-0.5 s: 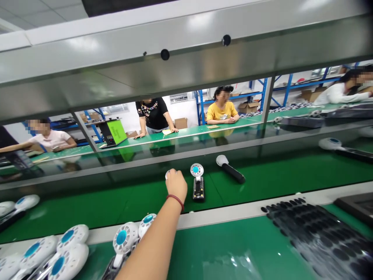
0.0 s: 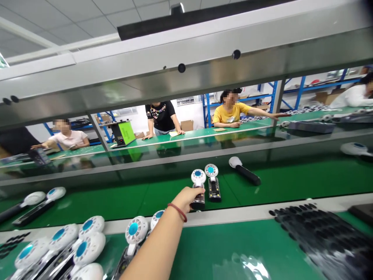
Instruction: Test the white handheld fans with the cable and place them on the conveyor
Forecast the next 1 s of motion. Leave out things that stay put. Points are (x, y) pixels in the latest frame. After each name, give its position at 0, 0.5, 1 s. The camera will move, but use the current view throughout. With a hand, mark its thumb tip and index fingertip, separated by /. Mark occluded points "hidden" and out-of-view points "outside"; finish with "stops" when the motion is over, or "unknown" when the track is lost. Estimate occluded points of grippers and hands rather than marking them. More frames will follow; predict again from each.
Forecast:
white handheld fan with dark handle: (198, 189) (229, 260) (235, 270)
left hand: (204, 188)/(204, 192) outside/(225, 258) outside/(228, 261)

